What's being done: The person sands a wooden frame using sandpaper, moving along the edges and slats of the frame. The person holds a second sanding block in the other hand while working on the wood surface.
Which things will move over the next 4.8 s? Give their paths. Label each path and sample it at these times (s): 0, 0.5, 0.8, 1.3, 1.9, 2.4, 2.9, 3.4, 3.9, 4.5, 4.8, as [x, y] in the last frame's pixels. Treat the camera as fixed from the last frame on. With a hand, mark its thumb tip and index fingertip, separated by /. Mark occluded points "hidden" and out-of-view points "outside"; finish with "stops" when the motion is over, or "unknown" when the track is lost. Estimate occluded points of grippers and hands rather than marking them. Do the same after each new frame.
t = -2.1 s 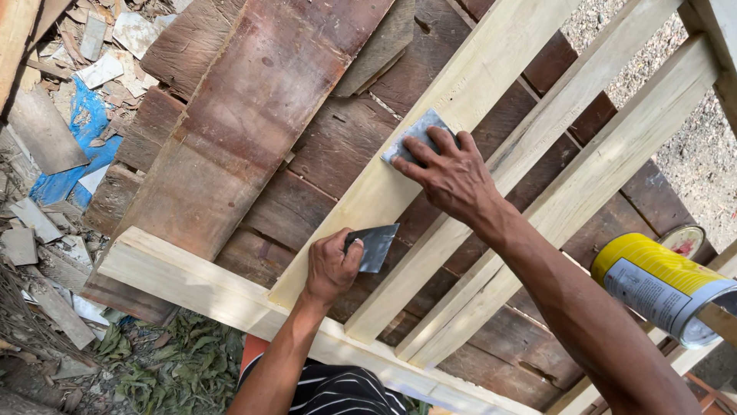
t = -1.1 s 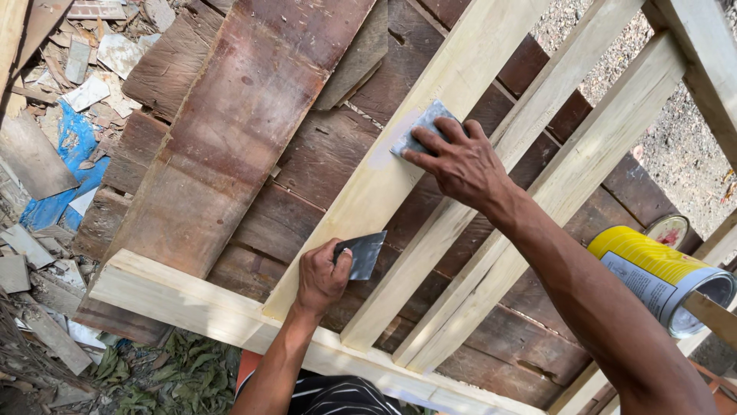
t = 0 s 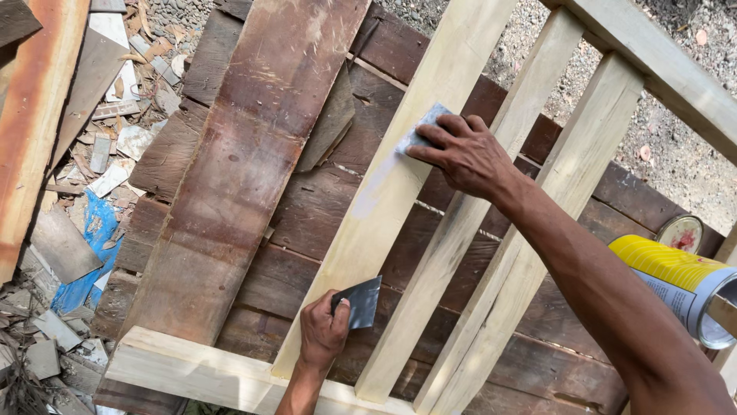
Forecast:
dark metal scraper blade: [358, 303] [357, 300] [355, 296] [355, 298] [352, 294] [349, 299] [351, 299] [353, 297] [348, 292] [347, 288] [350, 296]
dark metal scraper blade: [425, 133] [425, 117] [382, 189] [414, 185] [430, 173] [437, 159] [437, 174] [432, 175] [424, 179] [422, 160] [417, 199]
left hand: [341, 298]/[341, 307] [341, 295]/[341, 302] [339, 290]/[339, 298] [339, 291]/[339, 298] [336, 293]/[338, 297] [332, 296]/[333, 299] [334, 295]/[334, 297] [336, 291]/[337, 293] stops
right hand: [436, 157]/[405, 153] [443, 125]/[420, 114] [397, 201]/[375, 186] [422, 210]/[391, 199] [442, 200]/[409, 194] [453, 182]/[416, 180] [452, 193]/[416, 191] [444, 195]/[413, 190] [440, 202]/[406, 195] [434, 198]/[407, 179] [430, 226]/[398, 209]

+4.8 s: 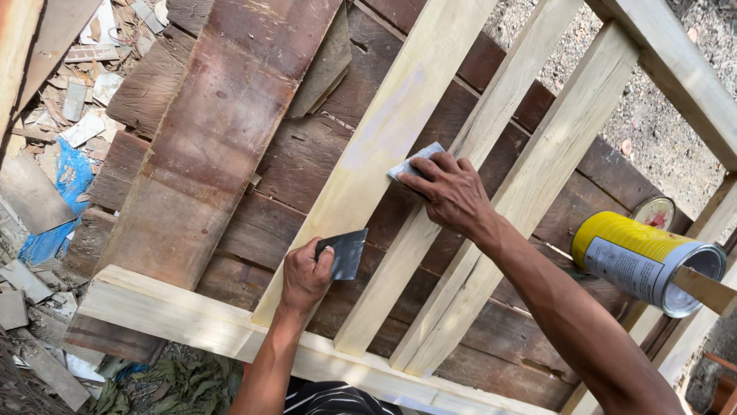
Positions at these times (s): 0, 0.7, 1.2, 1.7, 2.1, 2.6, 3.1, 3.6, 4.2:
dark metal scraper blade: [343, 255] [348, 252] [342, 274] [344, 299] [342, 306] [319, 270] [331, 268] stops
dark metal scraper blade: [417, 164] [383, 151] [406, 245] [420, 325] [398, 321] [396, 202] [365, 193] [369, 180] [401, 172]
left hand: [328, 246]/[327, 251] [333, 245]/[332, 249] [327, 279]/[332, 265] [324, 302]/[324, 282] [331, 315]/[341, 294] [307, 265]/[306, 249] [318, 259]/[316, 263] stops
right hand: [427, 193]/[398, 172] [404, 175]/[380, 152] [417, 252]/[409, 226] [411, 322]/[403, 304] [401, 320]/[399, 292] [405, 207]/[387, 194] [385, 195]/[356, 188] [374, 193]/[349, 190] [421, 187]/[388, 193]

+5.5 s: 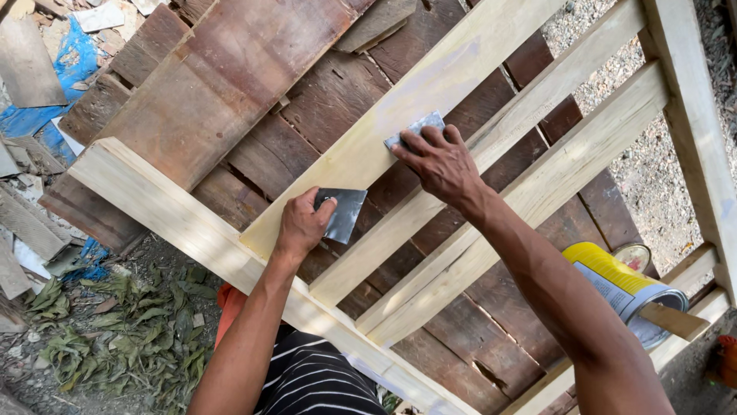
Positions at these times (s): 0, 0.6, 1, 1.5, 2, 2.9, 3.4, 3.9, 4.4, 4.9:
dark metal scraper blade: [341, 213] [336, 214] [335, 211] [335, 212] [334, 212] [332, 214] [331, 211] [318, 220] [365, 288] [378, 356]
dark metal scraper blade: [415, 134] [397, 155] [397, 131] hidden hidden [406, 96] [394, 113] [377, 284] [414, 310] [400, 393]
left hand: [332, 201]/[327, 202] [328, 198]/[323, 196] [327, 197]/[320, 199] [327, 197]/[321, 193] [325, 198]/[320, 200] [323, 196]/[315, 202] [321, 192]/[316, 188] [301, 214]/[307, 201] [354, 278]/[366, 265] [381, 344]/[393, 335]
right hand: [418, 159]/[395, 148] [407, 162]/[390, 147] [411, 150]/[394, 132] [439, 109]/[424, 86] [390, 127]/[375, 105] [416, 122]/[385, 110] [401, 144]/[371, 122] [372, 282]/[376, 265] [426, 314]/[425, 296] [424, 396]/[405, 353]

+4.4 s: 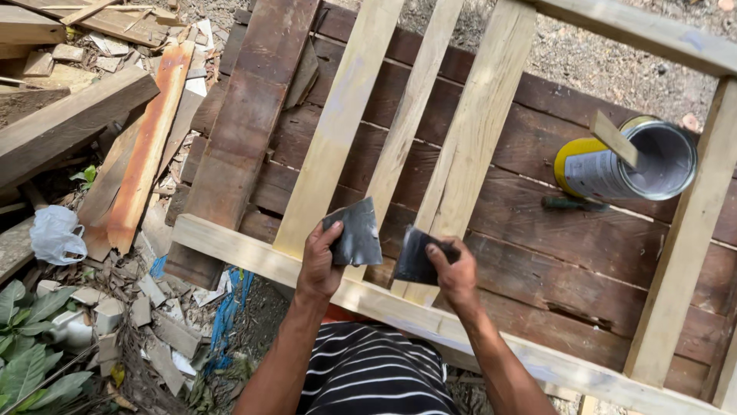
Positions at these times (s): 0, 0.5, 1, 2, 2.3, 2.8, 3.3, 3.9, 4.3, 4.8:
dark metal scraper blade: [354, 234] [381, 278] [362, 223] [416, 254] [417, 297] [403, 264] [403, 273] [403, 252] [418, 245] [406, 233]
dark metal scraper blade: [420, 257] [422, 315] [436, 277] [444, 272] [463, 280] [424, 298] [456, 286] [459, 289] [444, 269] [503, 159]
left hand: [339, 225]/[346, 217] [374, 263]/[386, 259] [345, 226]/[343, 212] [416, 266]/[425, 261] [415, 288]/[422, 284] [393, 269]/[411, 249] [385, 264]/[399, 242] [385, 251]/[393, 234] [410, 249]/[422, 237] [400, 217]/[402, 220]
right hand: [427, 252]/[428, 246] [430, 296]/[420, 288] [442, 276]/[449, 279] [456, 270]/[456, 266] [473, 281]/[475, 275] [438, 314]/[447, 303] [461, 303]/[459, 278] [462, 288]/[463, 282] [451, 268]/[450, 260] [508, 167]/[503, 152]

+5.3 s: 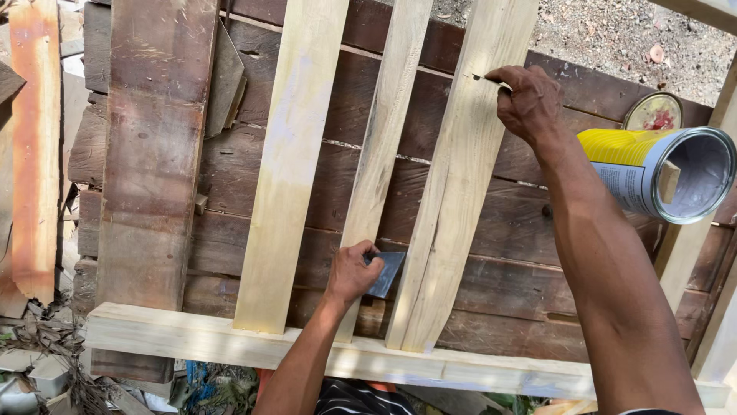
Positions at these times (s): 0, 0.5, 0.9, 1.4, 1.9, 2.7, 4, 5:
dark metal scraper blade: [386, 272] [382, 270] [383, 273] [384, 265] [384, 272] [386, 273] [379, 371] outside
dark metal scraper blade: [492, 80] [488, 84] [483, 87] [479, 82] [487, 110] [470, 130] outside outside
left hand: [377, 259]/[376, 255] [376, 257]/[374, 252] [376, 260]/[375, 258] [377, 258]/[375, 255] [377, 257]/[374, 254] [380, 255]/[378, 252] [369, 360]/[375, 342] outside
right hand: [509, 90]/[491, 81] [506, 93]/[486, 84] [499, 97]/[480, 83] [496, 98]/[476, 84] [506, 116]/[481, 109] [491, 134]/[472, 128] outside/[451, 403] outside

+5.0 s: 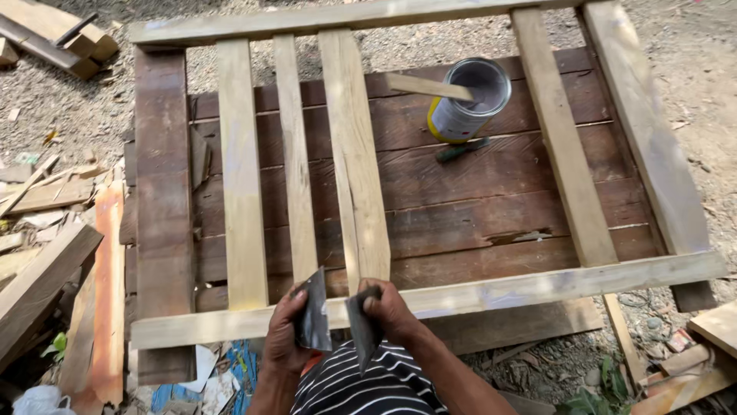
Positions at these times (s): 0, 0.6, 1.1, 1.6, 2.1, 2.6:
dark metal scraper blade: [312, 311] [281, 294] [295, 296] [304, 303] [301, 311] [295, 317]
dark metal scraper blade: [365, 326] [342, 303] [341, 306] [399, 263] [392, 242] [386, 232]
left hand: [303, 297]/[311, 287] [262, 302]/[265, 291] [291, 303]/[299, 287] [282, 299]/[298, 301] [279, 306]/[289, 304] [274, 316]/[282, 312]
right hand: [359, 314]/[355, 311] [343, 299]/[350, 294] [340, 302]/[344, 299] [397, 267]/[401, 261] [402, 244]/[391, 239] [395, 235]/[384, 230]

